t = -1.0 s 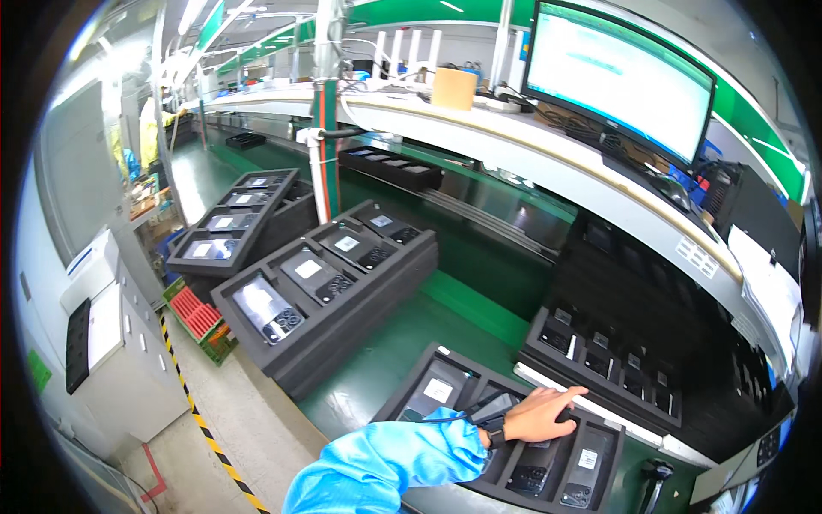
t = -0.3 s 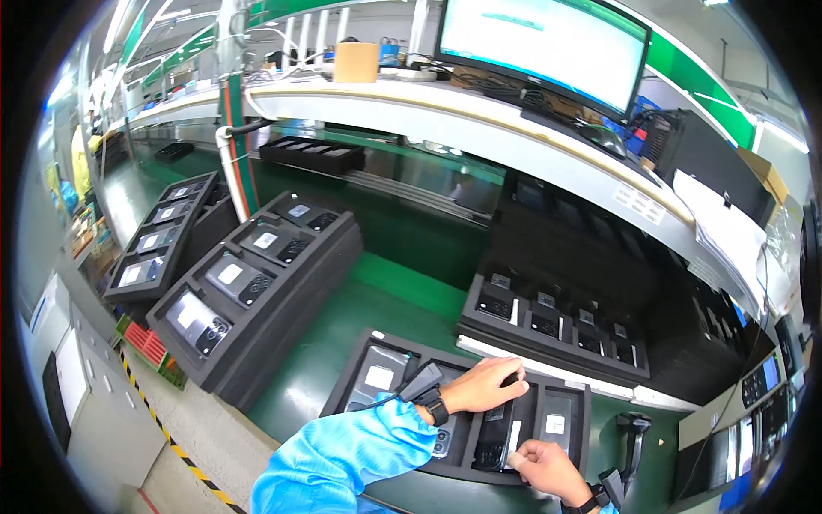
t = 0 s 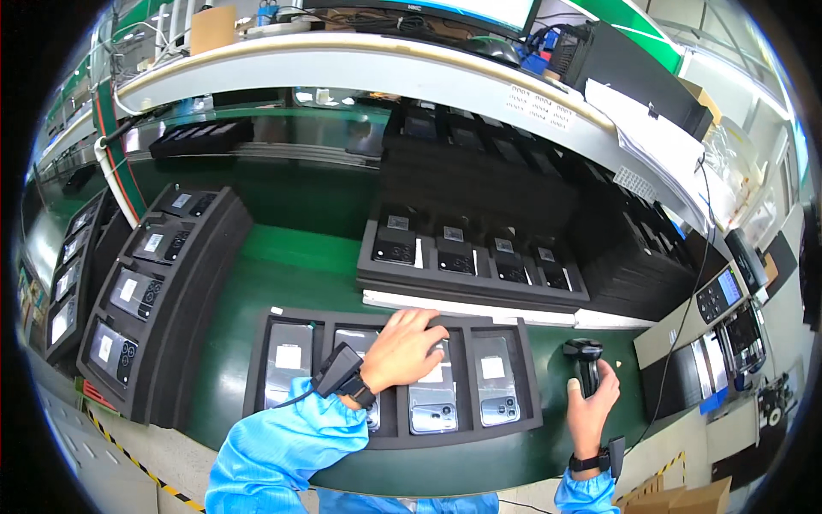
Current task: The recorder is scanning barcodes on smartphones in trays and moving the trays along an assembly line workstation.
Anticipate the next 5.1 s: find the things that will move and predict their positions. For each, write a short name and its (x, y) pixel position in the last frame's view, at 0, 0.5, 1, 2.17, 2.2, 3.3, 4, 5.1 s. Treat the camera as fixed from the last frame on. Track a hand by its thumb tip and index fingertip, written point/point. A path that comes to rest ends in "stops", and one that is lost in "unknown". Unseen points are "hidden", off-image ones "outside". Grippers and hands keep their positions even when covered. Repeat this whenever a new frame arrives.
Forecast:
black handheld barcode scanner: (586, 365) (537, 378) (426, 415) (588, 352) (590, 352) (589, 355) (586, 359) (588, 366)
blue smartphone with white sticker: (366, 392) (356, 393) (360, 391) (352, 399) (352, 398) (352, 399) (344, 394) (342, 390)
left hand: (439, 353)/(443, 335) (381, 340)/(377, 333) (386, 330)/(383, 329) (382, 329)/(372, 325) (382, 329)/(372, 324) (379, 331)/(370, 327) (366, 336)/(357, 333) (357, 331)/(350, 329)
right hand: (575, 386)/(601, 364) (542, 375)/(515, 368) (425, 420)/(418, 411) (583, 357)/(581, 360) (583, 358)/(581, 361) (583, 358)/(582, 364) (578, 366)/(580, 370) (711, 331)/(703, 331)

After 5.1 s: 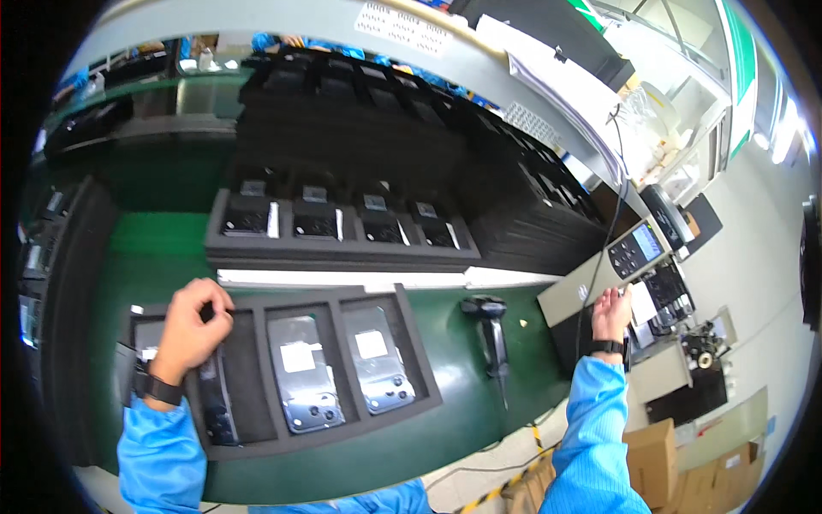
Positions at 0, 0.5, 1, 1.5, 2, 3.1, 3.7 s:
black handheld barcode scanner: (489, 329) (489, 329) (489, 329) (489, 329) (415, 344) (498, 326) (492, 331)
blue smartphone with white sticker: (216, 389) (220, 391) (218, 389) (237, 385) stops
blue smartphone with white sticker: (148, 347) (148, 347) (148, 347) (148, 347) (148, 347) (178, 389) (155, 385)
white barcode label: (641, 303) (592, 340) (248, 399) hidden hidden hidden hidden
left hand: (224, 318)/(216, 317) (229, 321)/(219, 317) (225, 314)/(234, 301) (258, 323)/(251, 291) (175, 300)/(168, 287) (198, 341)/(181, 292) (169, 332)/(165, 312)
right hand: (629, 286)/(619, 286) (579, 326)/(572, 321) (250, 435)/(270, 445) (499, 346)/(525, 327) (424, 338)/(388, 335) (486, 337)/(487, 331) (482, 336)/(484, 336)

